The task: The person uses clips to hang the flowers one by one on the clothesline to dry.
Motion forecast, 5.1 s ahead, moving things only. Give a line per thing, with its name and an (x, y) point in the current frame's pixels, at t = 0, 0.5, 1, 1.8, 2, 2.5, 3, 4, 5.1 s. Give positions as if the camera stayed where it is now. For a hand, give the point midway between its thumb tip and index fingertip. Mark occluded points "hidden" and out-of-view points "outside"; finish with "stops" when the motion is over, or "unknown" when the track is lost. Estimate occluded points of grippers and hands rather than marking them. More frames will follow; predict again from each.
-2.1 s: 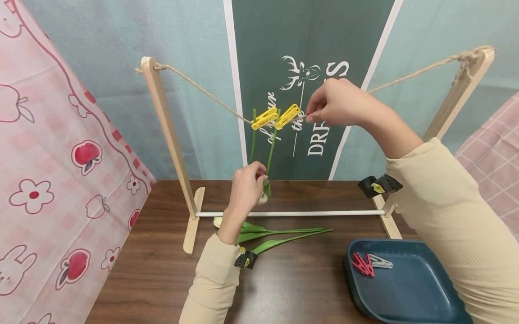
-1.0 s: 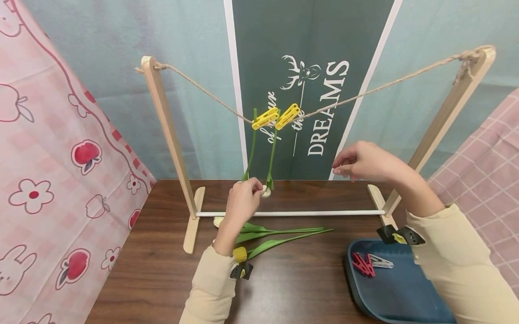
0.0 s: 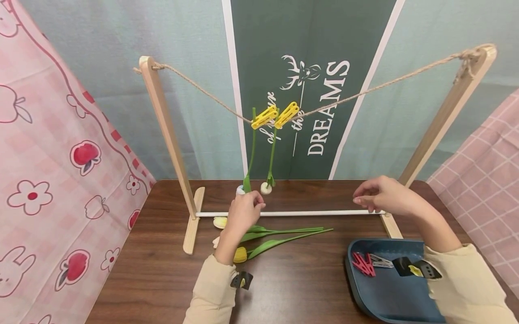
gray clothespin: (381, 262) (381, 262) (381, 262) (380, 263) (380, 262) (381, 267) (380, 268) (379, 247) (311, 229)
left hand: (268, 206) (273, 217) (274, 224) (274, 232) (274, 232) (274, 234) (274, 234) (274, 230) (303, 238)
right hand: (362, 203) (378, 229) (389, 253) (388, 263) (387, 264) (386, 265) (384, 266) (393, 243) (329, 227)

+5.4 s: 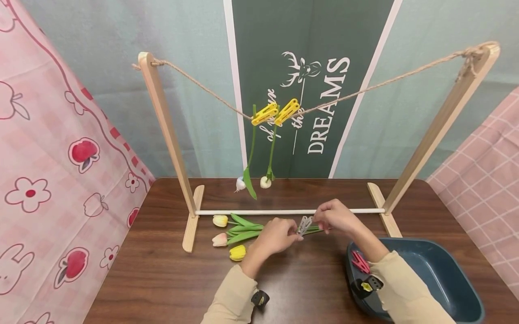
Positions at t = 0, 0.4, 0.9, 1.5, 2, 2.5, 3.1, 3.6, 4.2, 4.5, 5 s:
gray clothespin: (305, 225) (300, 223) (296, 221) (294, 218) (294, 216) (310, 209) (322, 212) (326, 215) (332, 218) (336, 216) (342, 217)
bright yellow tulip: (277, 241) (277, 241) (277, 241) (277, 241) (277, 241) (277, 241) (277, 241) (280, 239) (282, 243) (280, 239) (267, 224)
left hand: (305, 239) (301, 236) (295, 232) (292, 228) (289, 226) (274, 212) (281, 229) (292, 240) (296, 243) (295, 237) (280, 223)
right hand: (321, 222) (315, 221) (312, 224) (311, 223) (308, 219) (324, 212) (336, 214) (341, 218) (348, 220) (353, 219) (358, 220)

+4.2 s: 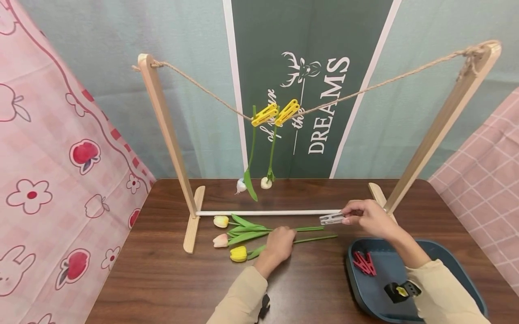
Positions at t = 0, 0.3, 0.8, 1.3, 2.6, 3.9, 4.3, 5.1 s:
gray clothespin: (332, 219) (337, 217) (342, 218) (342, 219) (341, 219) (326, 158) (325, 138) (317, 107)
bright yellow tulip: (282, 244) (280, 240) (268, 225) (274, 206) (286, 164) stops
left hand: (297, 244) (296, 238) (281, 224) (281, 206) (291, 166) stops
right hand: (348, 221) (354, 220) (359, 221) (359, 221) (359, 221) (346, 155) (344, 134) (338, 99)

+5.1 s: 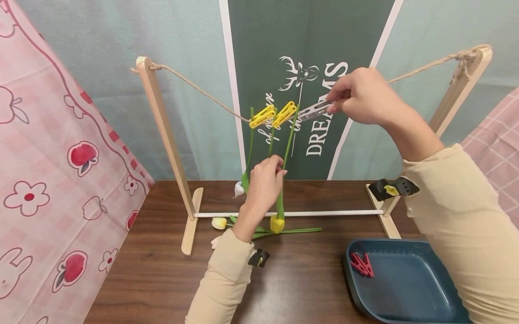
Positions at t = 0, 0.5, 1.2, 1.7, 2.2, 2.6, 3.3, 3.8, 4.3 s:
bright yellow tulip: (285, 166) (284, 166) (287, 168) (287, 168) (286, 167) (293, 154) stops
left hand: (291, 167) (291, 167) (293, 169) (292, 169) (291, 170) (289, 171) (284, 183) (282, 185) (282, 196)
right hand: (335, 104) (336, 95) (330, 103) (326, 103) (326, 108) (335, 114) (341, 148) (346, 166) (356, 188)

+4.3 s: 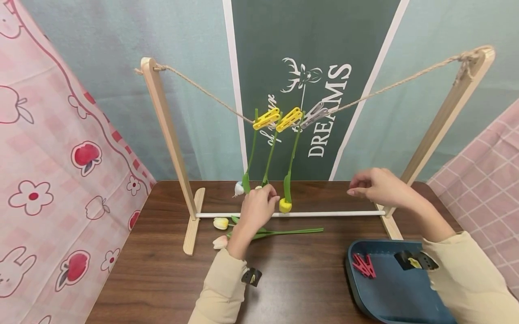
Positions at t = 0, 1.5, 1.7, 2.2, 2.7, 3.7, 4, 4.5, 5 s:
red clothespin: (367, 265) (367, 265) (367, 265) (368, 267) (370, 267) (337, 229) (319, 226) (302, 225) (299, 226)
left hand: (282, 199) (279, 228) (278, 230) (276, 234) (274, 234) (287, 236) (295, 237) (305, 240) (299, 238)
right hand: (356, 194) (379, 264) (380, 266) (384, 267) (388, 264) (356, 227) (336, 224) (319, 225) (314, 223)

